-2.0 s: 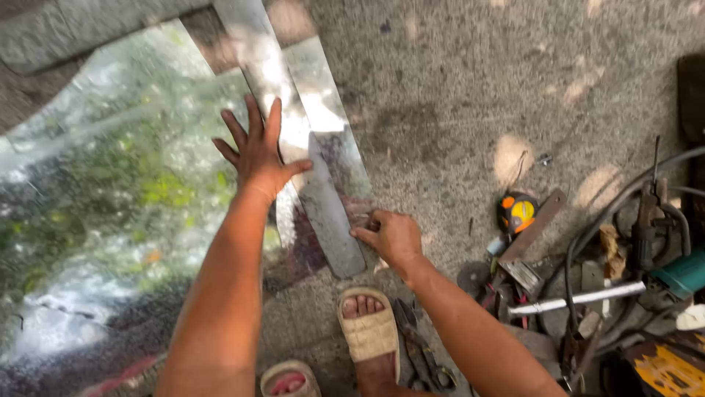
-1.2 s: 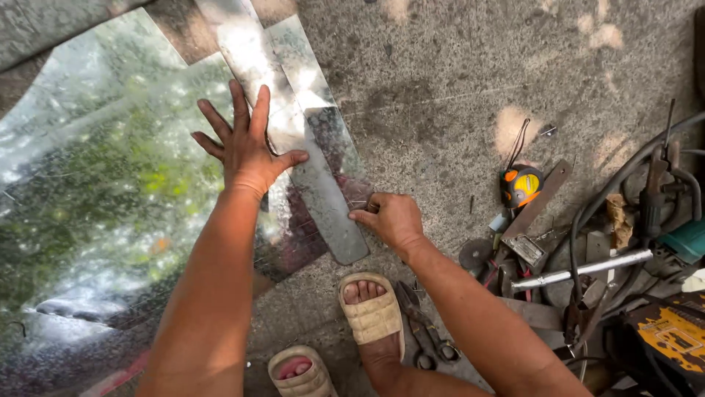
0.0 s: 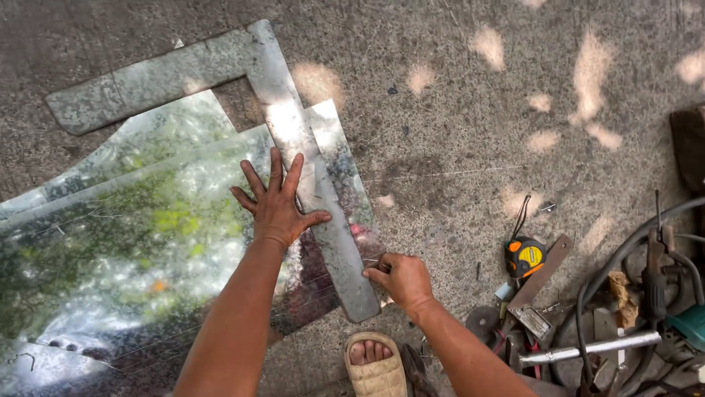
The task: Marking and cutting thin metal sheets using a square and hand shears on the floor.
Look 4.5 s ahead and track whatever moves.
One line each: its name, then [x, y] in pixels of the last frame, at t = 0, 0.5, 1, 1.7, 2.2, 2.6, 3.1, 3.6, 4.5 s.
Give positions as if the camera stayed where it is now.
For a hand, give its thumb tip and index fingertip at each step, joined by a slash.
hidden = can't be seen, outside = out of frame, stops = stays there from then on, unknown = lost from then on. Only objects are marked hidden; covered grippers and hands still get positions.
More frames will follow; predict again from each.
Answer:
L-shaped steel square: [291, 130] [290, 129] [290, 130] [293, 139] [293, 140] [288, 134] [292, 133] [297, 140] [302, 148]
thin metal scriber: [373, 260] [372, 261] [373, 261] [369, 256] [365, 250] [366, 212] [305, 121] [329, 164] [394, 257]
left hand: [332, 219]/[300, 157] [334, 219]/[301, 157] [332, 217]/[300, 159] [327, 212]/[307, 163] [340, 238]/[302, 160] [341, 250]/[308, 174] [337, 247]/[310, 174] [341, 245]/[312, 175] [340, 228]/[320, 168]
right hand: [364, 276]/[383, 277] [364, 273]/[383, 277] [365, 272]/[384, 278] [361, 269]/[381, 273] [357, 263]/[371, 261] [374, 231]/[371, 214] [310, 129]/[310, 128] [334, 175]/[342, 178] [374, 274]/[397, 270]

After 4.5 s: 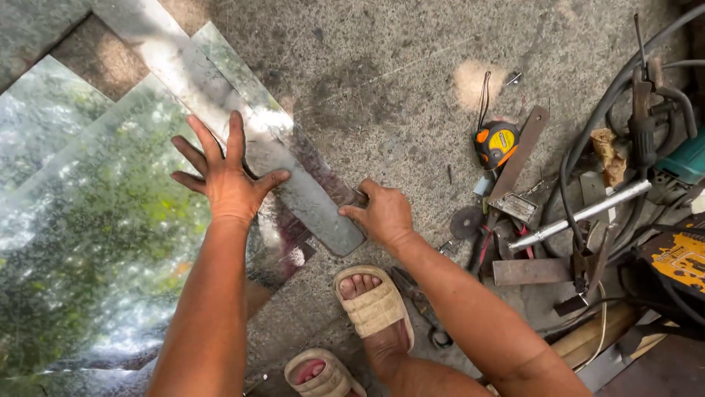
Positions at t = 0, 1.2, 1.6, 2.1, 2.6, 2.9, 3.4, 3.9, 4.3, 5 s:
L-shaped steel square: [204, 94] [175, 77] [174, 80] [201, 87] [203, 86] [195, 83] [163, 84] [176, 74] [182, 87] [150, 59]
thin metal scriber: [358, 190] [358, 204] [357, 206] [352, 198] [354, 195] [358, 195] [236, 88] [305, 172] [345, 221] [342, 156]
left hand: [286, 177]/[236, 114] [262, 147]/[211, 101] [261, 149]/[210, 103] [296, 171]/[217, 96] [292, 169]/[215, 94] [292, 171]/[219, 95] [291, 183]/[229, 116] [280, 163]/[233, 103] [290, 177]/[225, 104] [206, 240]/[192, 235]
right hand: [342, 213]/[364, 202] [345, 222]/[366, 212] [343, 224]/[366, 216] [337, 216]/[358, 210] [337, 216]/[360, 208] [338, 214]/[363, 208] [249, 100]/[242, 86] [268, 125]/[274, 121] [358, 228]/[352, 223] [335, 169]/[337, 171]

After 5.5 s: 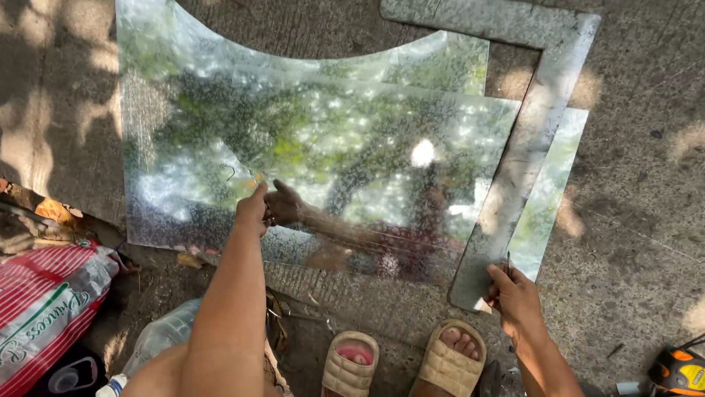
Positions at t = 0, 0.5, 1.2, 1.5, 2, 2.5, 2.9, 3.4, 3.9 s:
L-shaped steel square: [536, 121] [574, 138] [539, 146] [516, 142] [506, 151] [507, 154] [510, 153] [508, 154] [505, 139]
rectangular galvanized metal sheet: [369, 165] [453, 162] [626, 201] stops
thin metal scriber: [509, 264] [538, 293] [492, 293] [523, 291] [541, 281] [539, 284] [540, 283] [537, 283] [533, 287]
left hand: [260, 183]/[268, 199] [365, 223]/[355, 231] [497, 222]/[494, 218] [489, 219]/[461, 225] [502, 190]/[502, 125] [504, 201]/[497, 133] [496, 205]/[498, 137] [496, 207]/[494, 140] [493, 210]/[487, 140]
right hand: [495, 267]/[491, 275] [513, 299]/[529, 307] [483, 301]/[484, 305] [514, 298]/[515, 300] [511, 285]/[538, 299] [512, 289]/[534, 302] [515, 289]/[536, 301] [512, 289]/[534, 301] [509, 296]/[528, 303]

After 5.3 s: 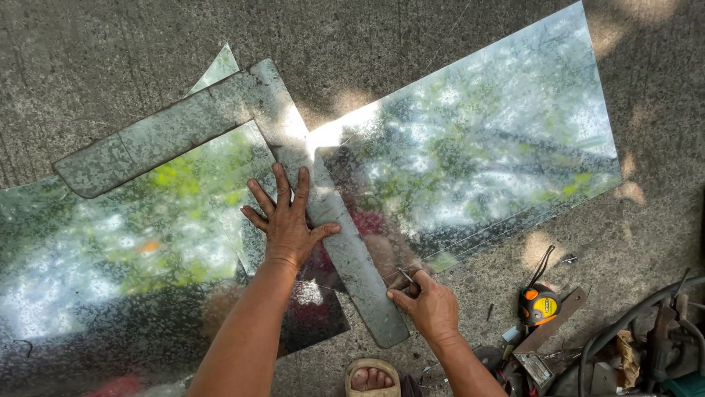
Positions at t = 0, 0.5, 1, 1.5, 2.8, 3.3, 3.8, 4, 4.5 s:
thin metal scriber: [407, 277] [399, 268] [400, 259] [400, 258] [385, 219] [307, 133] hidden hidden hidden
left hand: [341, 229]/[305, 172] [336, 219]/[308, 171] [344, 241]/[302, 165] [342, 241]/[301, 166] [343, 247]/[303, 175] [340, 249]/[311, 175] [346, 245]/[312, 174] [343, 249]/[306, 174] [349, 239]/[306, 166]
right hand: [391, 295]/[410, 296] [379, 285]/[405, 284] [383, 280]/[407, 277] [381, 279]/[408, 278] [397, 223]/[389, 219] [309, 144]/[312, 136] [387, 303]/[386, 291] [389, 304]/[388, 301] [385, 295]/[410, 287]

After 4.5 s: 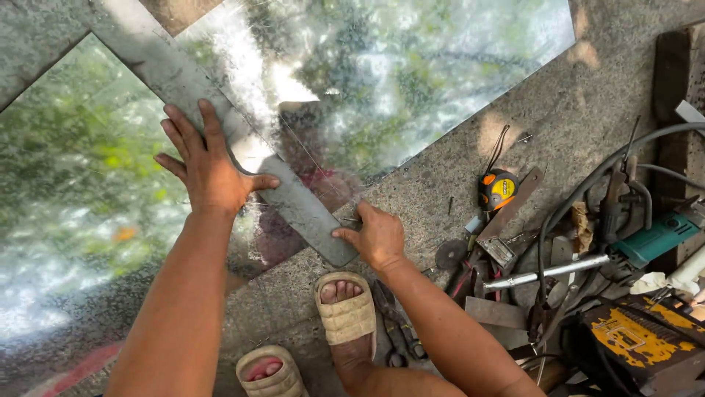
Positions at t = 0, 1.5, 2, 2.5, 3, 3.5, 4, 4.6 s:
L-shaped steel square: [207, 99] [203, 100] [215, 108] [210, 102] [208, 101] [229, 117] [201, 97] [196, 96]
thin metal scriber: hidden [346, 196] [353, 212] [349, 213] [348, 216] [353, 214] [336, 202] [204, 68]
left hand: [278, 183]/[200, 101] [282, 184]/[212, 104] [264, 160]/[202, 108] [261, 158]/[207, 108] [261, 161]/[206, 110] [266, 155]/[217, 104] [277, 184]/[208, 98] [285, 186]/[218, 117]
right hand: [334, 235]/[359, 221] [331, 222]/[351, 210] [341, 238]/[354, 216] [338, 231]/[353, 214] [337, 233]/[353, 215] [340, 229]/[362, 218] [323, 221]/[345, 208] [216, 82]/[222, 76]

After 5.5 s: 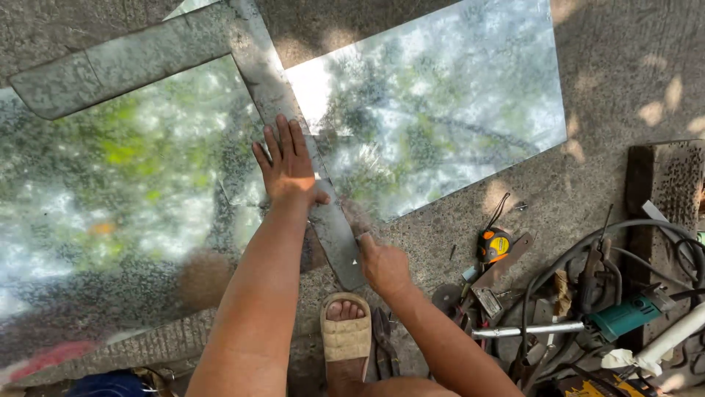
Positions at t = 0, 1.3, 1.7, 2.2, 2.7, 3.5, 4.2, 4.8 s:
L-shaped steel square: [278, 110] [277, 116] [276, 116] [280, 118] [277, 113] [294, 125] [277, 114] [270, 106]
thin metal scriber: hidden [367, 227] [368, 225] [373, 241] [373, 242] [379, 243] [370, 230] [346, 161]
left hand: [328, 198]/[292, 123] [324, 190]/[282, 118] [326, 192]/[283, 119] [315, 167]/[278, 124] [316, 168]/[280, 124] [326, 168]/[292, 125] [325, 203]/[290, 124] [334, 201]/[287, 131]
right hand: [369, 253]/[368, 243] [351, 241]/[370, 244] [353, 239]/[371, 242] [357, 254]/[378, 259] [357, 252]/[379, 257] [362, 252]/[383, 260] [352, 242]/[373, 247] [357, 176]/[349, 163]

